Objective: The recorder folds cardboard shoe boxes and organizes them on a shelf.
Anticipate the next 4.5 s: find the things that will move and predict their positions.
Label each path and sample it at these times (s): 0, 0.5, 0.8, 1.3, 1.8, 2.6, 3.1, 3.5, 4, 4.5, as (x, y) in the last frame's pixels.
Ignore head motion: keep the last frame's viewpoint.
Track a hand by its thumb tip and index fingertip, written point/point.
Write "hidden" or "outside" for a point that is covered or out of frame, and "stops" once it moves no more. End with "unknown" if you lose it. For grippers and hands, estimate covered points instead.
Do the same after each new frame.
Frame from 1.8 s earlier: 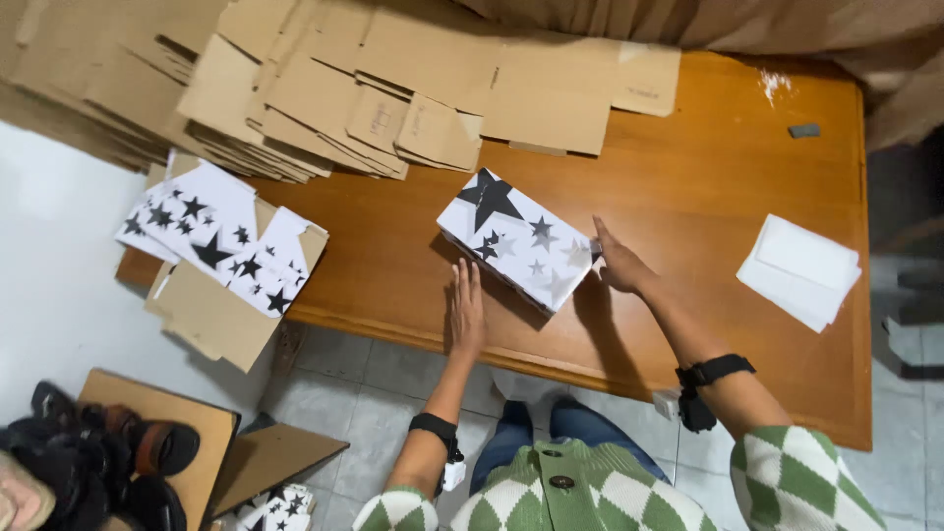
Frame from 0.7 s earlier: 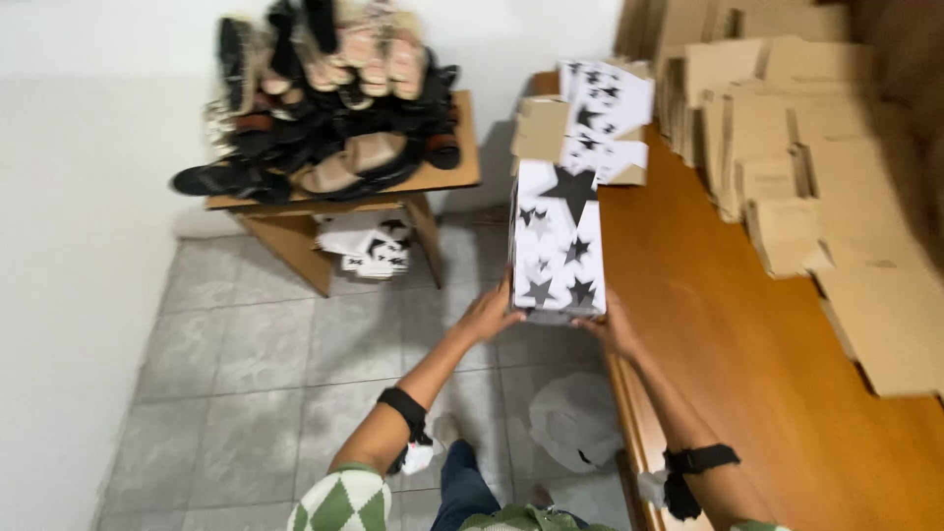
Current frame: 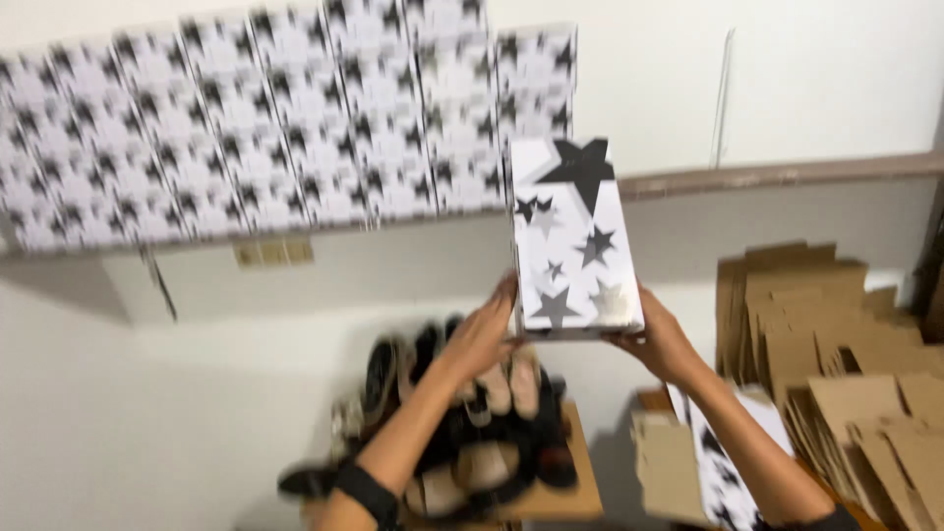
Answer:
white shoe box with black stars: (574, 239) (540, 32) outside outside outside hidden hidden hidden hidden hidden
white shoe box with black stars: (715, 465) (715, 465) (715, 465) (715, 465) (715, 465) (715, 465) (715, 465) (715, 465) (641, 424) (628, 438)
left hand: (529, 345)/(521, 274) (494, 139)/(488, 68) (507, 62)/outside outside outside (512, 69)/(500, 49) (517, 192)/(512, 178) (558, 215)/(556, 201) (622, 366)/(627, 351) (643, 410)/(642, 391)
right hand: (609, 341)/(616, 280) (562, 127)/(574, 56) (574, 54)/outside outside outside unknown

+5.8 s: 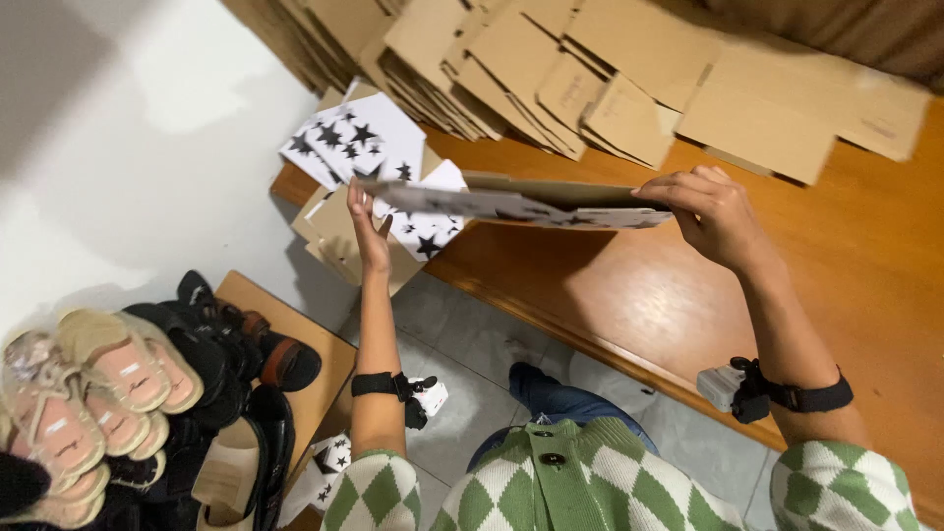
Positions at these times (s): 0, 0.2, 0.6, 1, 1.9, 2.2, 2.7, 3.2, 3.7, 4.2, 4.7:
white shoe box with black stars: (516, 205) (593, 237) (677, 256) (678, 236) (671, 234) (683, 229) (696, 239) (689, 246) stops
left hand: (360, 206)/(356, 181) (426, 201)/(430, 170) (528, 201)/(550, 184) (571, 205)/(577, 180) (576, 197)/(570, 195) (600, 188)/(606, 188) (608, 196)/(609, 200) (607, 201)/(604, 201) (608, 201)/(630, 161) (616, 229)/(657, 191) (614, 235)/(652, 210)
right hand: (672, 203)/(641, 193) (745, 237)/(713, 224) (819, 259)/(793, 237) (801, 246)/(783, 222) (766, 298)/(794, 284) (787, 281)/(816, 260) (788, 222)/(794, 184) (748, 260)/(733, 234) (734, 271)/(719, 246) (735, 276)/(716, 249) (748, 263)/(729, 243)

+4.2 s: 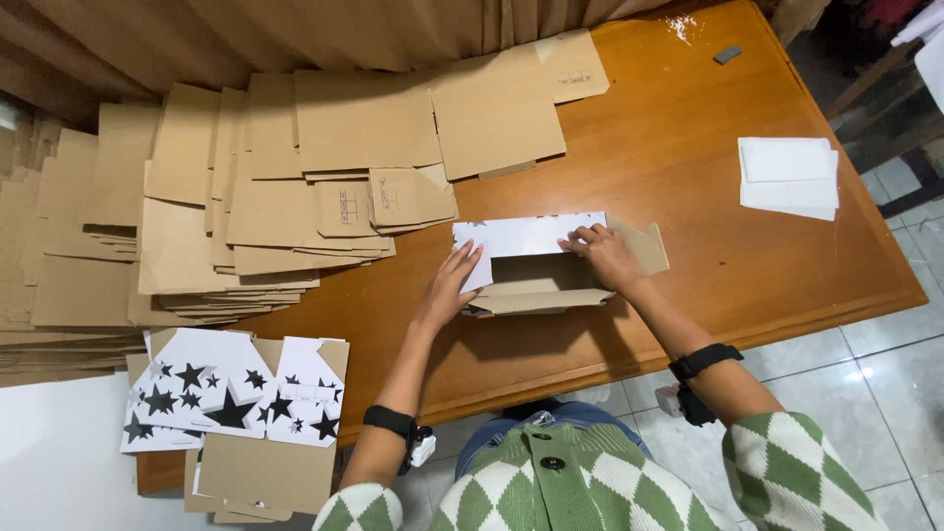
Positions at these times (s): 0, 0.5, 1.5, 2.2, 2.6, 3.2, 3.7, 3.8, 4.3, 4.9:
white shoe box with black stars: (537, 265) (541, 264) (544, 261) (548, 255) (544, 244) (540, 247) (543, 247) (543, 247) (543, 247) (545, 258)
left hand: (479, 292)/(481, 244) (482, 295)/(492, 256) (495, 295)/(497, 259) (529, 245)/(540, 204) (533, 237)/(536, 194) (533, 231)/(536, 192) (536, 229)/(538, 191) (536, 229)/(538, 192) (540, 233)/(538, 202) (459, 279)/(482, 253)
right hand: (591, 253)/(562, 243) (590, 241)/(565, 236) (586, 244)/(565, 235) (595, 239)/(580, 213) (632, 222)/(654, 179) (604, 250)/(588, 225) (597, 254)/(581, 235) (602, 251)/(582, 235) (601, 257)/(585, 229) (630, 281)/(587, 252)

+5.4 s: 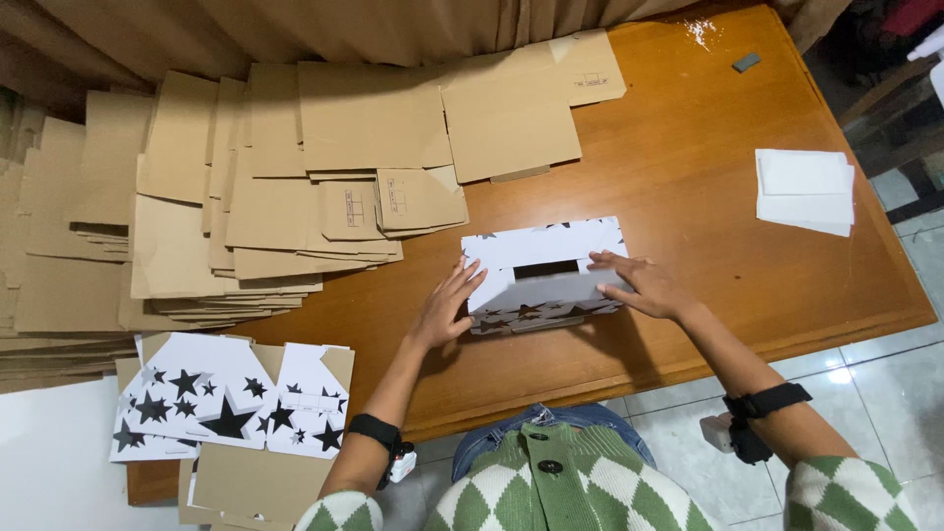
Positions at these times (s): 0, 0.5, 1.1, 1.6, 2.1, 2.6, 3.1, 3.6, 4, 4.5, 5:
white shoe box with black stars: (543, 274) (545, 271) (549, 264) (551, 265) (547, 264) (547, 251) (547, 232) (548, 284) (547, 292) (544, 279) (545, 279)
left hand: (469, 323)/(486, 271) (504, 298)/(509, 265) (517, 316)/(514, 279) (520, 319)/(505, 271) (518, 308)/(504, 275) (497, 302)/(454, 258) (496, 271)/(453, 218) (459, 233)/(455, 231) (465, 239)/(466, 231) (467, 231)/(469, 233) (472, 232)/(467, 232)
right hand: (601, 292)/(591, 265) (576, 294)/(574, 253) (574, 306)/(567, 266) (575, 305)/(574, 269) (583, 298)/(578, 269) (612, 276)/(655, 229) (616, 241)/(633, 204) (605, 220)/(613, 238) (612, 227)/(615, 204) (609, 219)/(601, 207) (606, 221)/(601, 206)

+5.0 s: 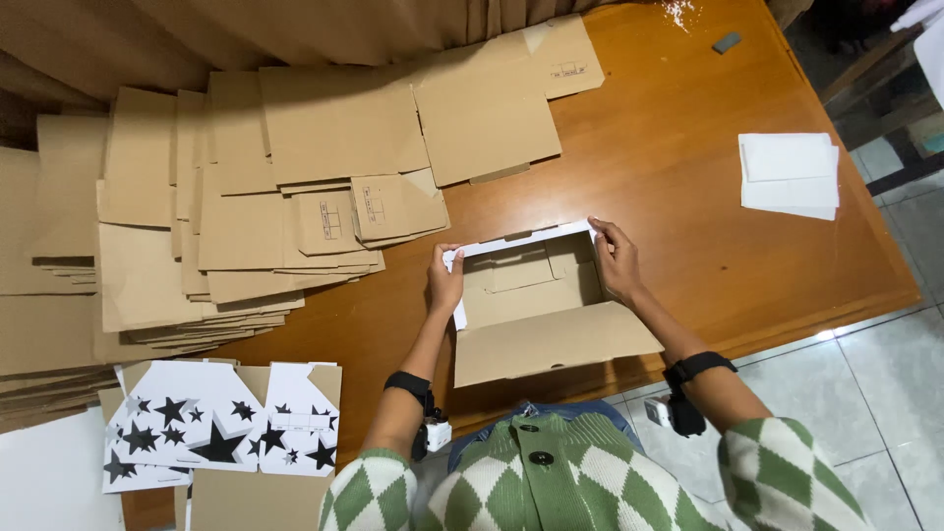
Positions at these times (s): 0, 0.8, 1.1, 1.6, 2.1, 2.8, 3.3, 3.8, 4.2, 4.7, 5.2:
white shoe box with black stars: (537, 296) (527, 273) (536, 275) (537, 276) (539, 275) (540, 277) (548, 294) (544, 304) (545, 311) (550, 306) (536, 318)
left hand: (460, 251)/(456, 250) (461, 250)/(460, 249) (457, 248)/(462, 250) (453, 251)/(463, 246) (444, 247)/(467, 247) (474, 248)/(468, 248) (483, 257)/(491, 244) (500, 264)/(510, 251) (497, 261)/(508, 252) (506, 249)/(503, 231) (551, 330)/(484, 331)
right hand: (596, 236)/(590, 220) (562, 313)/(526, 294) (533, 261)/(524, 242) (524, 244)/(529, 239) (525, 241)/(528, 235) (524, 243)/(528, 236) (534, 244)/(538, 249) (540, 253)/(537, 255) (542, 259)/(539, 259) (552, 254)/(549, 255) (542, 273)/(539, 276)

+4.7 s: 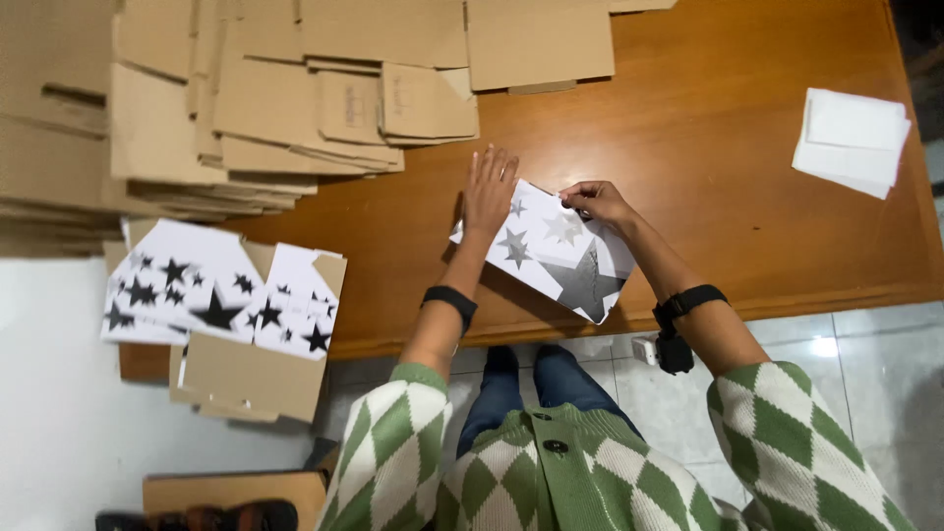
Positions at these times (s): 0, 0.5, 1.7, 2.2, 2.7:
white shoe box with black stars: (549, 251) (532, 260) (534, 259) (492, 289) (340, 375)
left hand: (517, 183)/(517, 164) (545, 272)/(478, 259) (532, 275)/(483, 237) (514, 375)/(468, 337) (417, 433)/(356, 423)
right hand: (562, 200)/(558, 200) (548, 216)/(544, 221) (592, 272)/(572, 234) (567, 360)/(526, 302) (447, 389)/(396, 344)

